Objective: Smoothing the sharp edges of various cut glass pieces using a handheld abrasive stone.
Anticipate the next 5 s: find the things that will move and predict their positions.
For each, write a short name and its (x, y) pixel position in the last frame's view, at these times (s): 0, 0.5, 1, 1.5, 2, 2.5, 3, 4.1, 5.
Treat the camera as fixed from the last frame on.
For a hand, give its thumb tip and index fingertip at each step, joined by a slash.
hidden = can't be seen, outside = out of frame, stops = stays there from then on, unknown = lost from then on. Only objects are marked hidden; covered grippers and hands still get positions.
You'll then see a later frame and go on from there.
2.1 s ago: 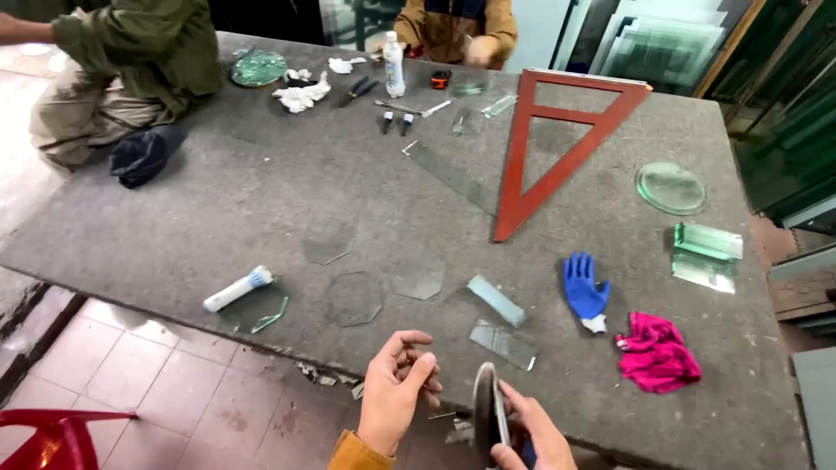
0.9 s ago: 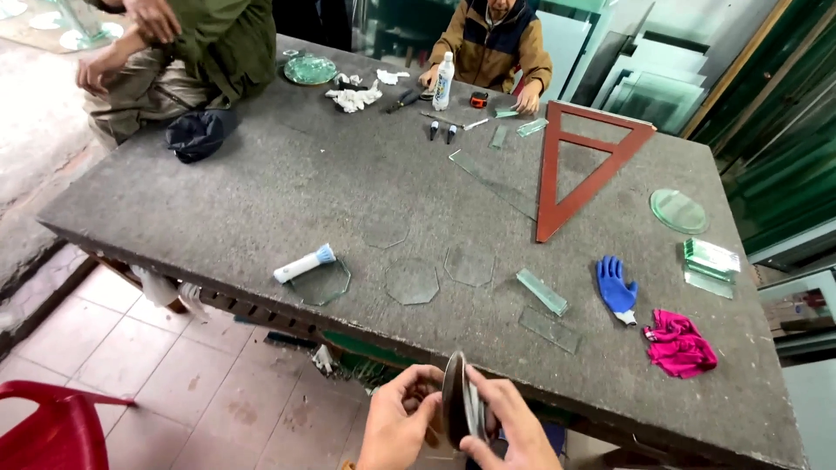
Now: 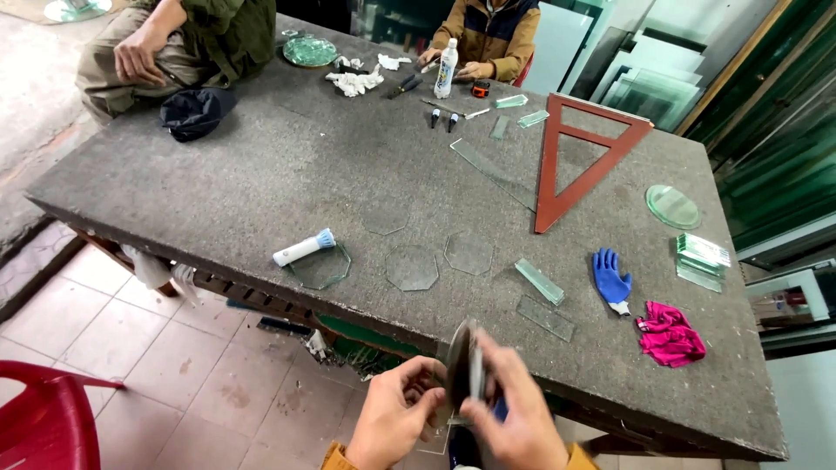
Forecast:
gray abrasive stone disc piece: (465, 368) (442, 405) (447, 396) (459, 368) (439, 423) (462, 400) (459, 389) (471, 393) (469, 392)
small clear rectangular glass strip: (436, 405) (426, 393) (424, 397) (430, 411) (418, 384) (444, 409) (436, 402) (451, 403) (452, 402)
left hand: (446, 389)/(450, 383) (421, 375)/(429, 365) (425, 376)/(432, 368) (435, 392)/(440, 385) (417, 369)/(420, 363) (443, 396)/(445, 388) (438, 395)/(432, 394) (450, 396)/(446, 394) (449, 396)/(446, 394)
right hand: (464, 403)/(477, 332) (442, 446)/(450, 375) (445, 433)/(455, 363) (462, 394)/(473, 334) (439, 455)/(443, 387) (493, 382)/(462, 352) (488, 371)/(459, 341) (500, 374)/(473, 347) (494, 369)/(457, 346)

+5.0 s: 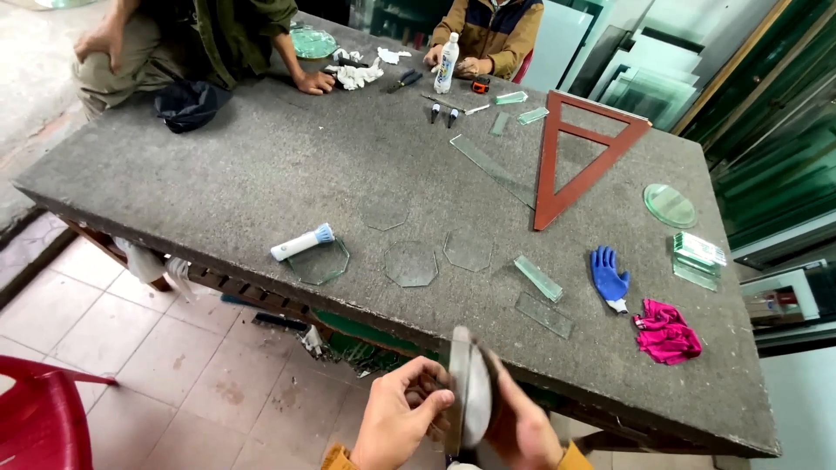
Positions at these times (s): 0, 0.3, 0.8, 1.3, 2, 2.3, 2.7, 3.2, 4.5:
gray abrasive stone disc piece: (473, 388) (476, 387) (456, 417) (454, 379) (450, 382) (455, 374) (445, 397) (448, 387) (452, 400)
small clear rectangular glass strip: (455, 397) (456, 400) (390, 351) (391, 366) (386, 357) (388, 357) (382, 357) (383, 357) (391, 377)
left hand: (451, 391)/(449, 389) (455, 395)/(451, 392) (375, 339)/(369, 345) (389, 358)/(382, 367) (382, 358)/(377, 368) (384, 357)/(379, 369) (382, 359)/(376, 369) (380, 361)/(376, 370) (392, 366)/(386, 369)
right hand: (498, 365)/(460, 341) (506, 368)/(477, 340) (467, 399)/(448, 367) (453, 396)/(463, 342) (448, 404)/(457, 344) (451, 400)/(458, 342) (443, 423)/(447, 362) (445, 411)/(454, 351) (485, 386)/(463, 348)

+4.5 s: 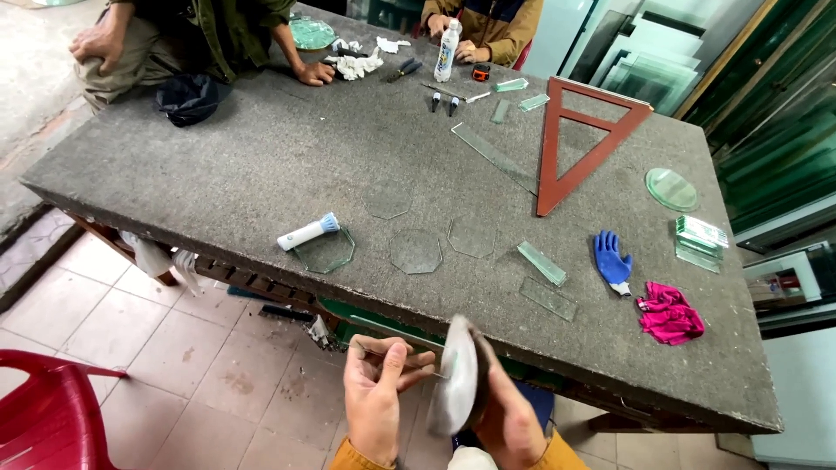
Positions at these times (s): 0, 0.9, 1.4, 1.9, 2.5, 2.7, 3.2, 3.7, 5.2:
gray abrasive stone disc piece: (458, 376) (437, 350) (441, 350) (450, 359) (475, 356) (477, 357) (484, 349) (488, 376) (484, 377)
small clear rectangular glass strip: (398, 355) (406, 369) (413, 372) (418, 379) (434, 370) (435, 370) (444, 377) (443, 378) (435, 375)
left hand: (399, 344)/(393, 347) (427, 362)/(424, 329) (435, 364)/(429, 338) (430, 368)/(436, 341) (426, 369)/(441, 338) (420, 370)/(441, 340) (439, 379)/(447, 348) (423, 371)/(449, 355) (411, 371)/(448, 368)
right hand: (490, 361)/(467, 326) (434, 379)/(444, 318) (438, 379)/(448, 316) (448, 392)/(454, 326) (467, 377)/(473, 319) (470, 381)/(476, 319) (497, 357)/(493, 309) (504, 372)/(475, 336) (487, 378)/(471, 338)

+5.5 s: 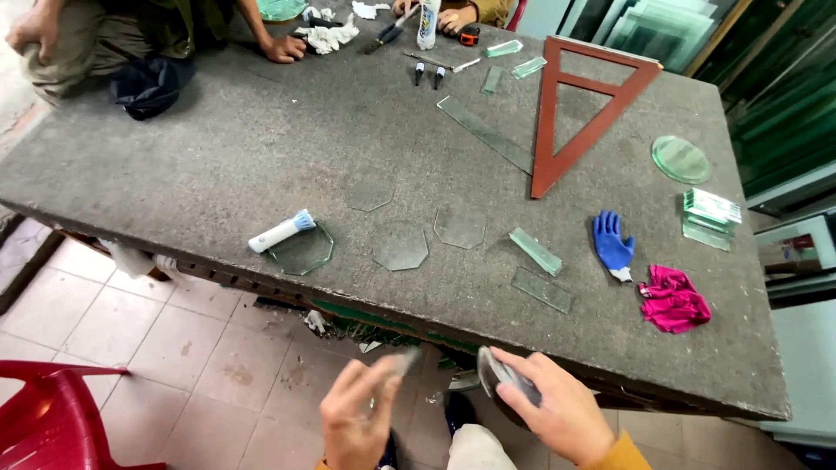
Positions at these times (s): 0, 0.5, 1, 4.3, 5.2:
gray abrasive stone disc piece: (504, 384) (567, 356) (571, 328) (470, 253) (535, 229)
small clear rectangular glass strip: (392, 375) (431, 341) (466, 342) (455, 219) (482, 210)
left hand: (395, 377)/(397, 358) (416, 329)/(420, 302) (462, 337)/(447, 325) (464, 214)/(454, 209) (486, 210)/(474, 196)
right hand: (503, 388)/(493, 352) (563, 351)/(547, 328) (573, 328)/(549, 302) (481, 261)/(469, 239) (544, 241)/(518, 213)

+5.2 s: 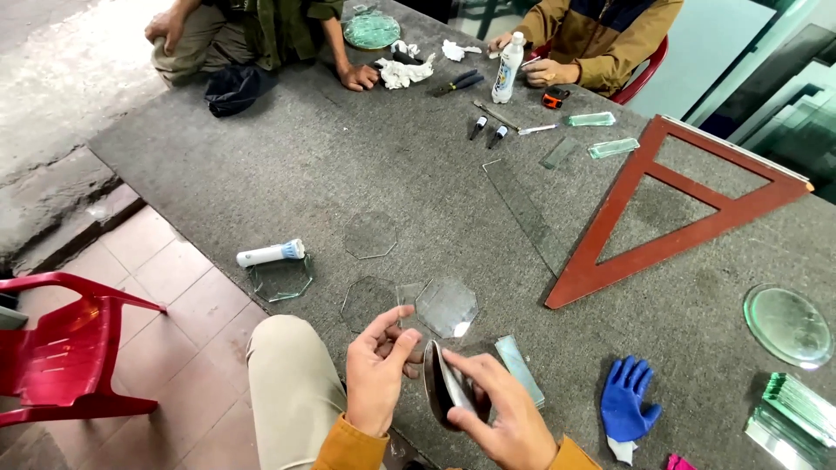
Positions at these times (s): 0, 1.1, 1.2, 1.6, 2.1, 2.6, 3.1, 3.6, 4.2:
gray abrasive stone disc piece: (448, 385) (459, 347) (451, 384) (470, 322) (475, 326) (489, 339) (466, 405) (465, 364) (461, 354)
small clear rectangular glass strip: (413, 329) (440, 375) (429, 352) (451, 384) (454, 386) (464, 384) (428, 329) (431, 341) (440, 353)
left hand: (416, 332)/(413, 308) (440, 358)/(442, 334) (427, 344)/(428, 320) (453, 364)/(452, 340) (454, 369)/(454, 343) (464, 376)/(462, 363) (429, 333)/(430, 318) (429, 330)/(426, 318) (443, 350)/(443, 336)
right hand: (447, 408)/(443, 354) (464, 372)/(468, 317) (454, 413)/(454, 350) (479, 338)/(480, 289) (484, 337)/(480, 292) (513, 320)/(477, 309) (484, 390)/(460, 367) (469, 386)/(459, 339) (471, 366)/(467, 325)

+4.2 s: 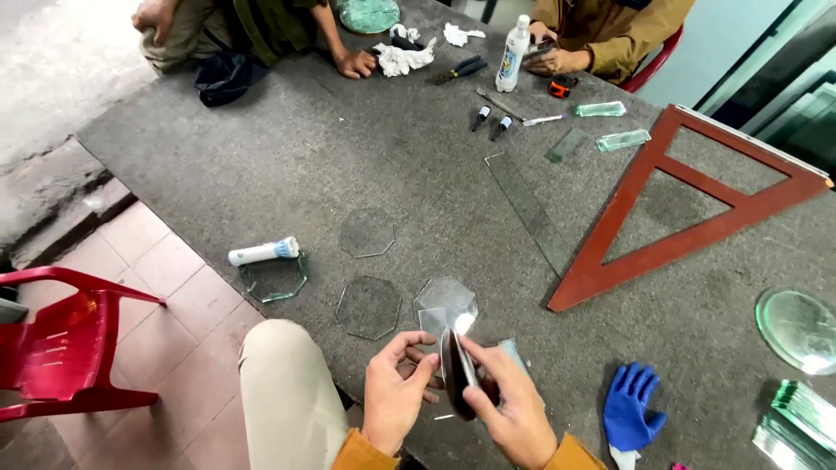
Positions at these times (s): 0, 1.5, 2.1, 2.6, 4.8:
gray abrasive stone disc piece: (457, 373) (466, 344) outside outside hidden
small clear rectangular glass strip: (436, 363) hidden (473, 390) (502, 411) hidden
left hand: (440, 360)/(439, 345) (433, 351)/(433, 337) (467, 382)/(467, 379) (493, 412)/(492, 409) unknown
right hand: (468, 380)/(465, 334) (472, 350)/(456, 336) outside/(601, 458) (501, 439)/(510, 399) unknown

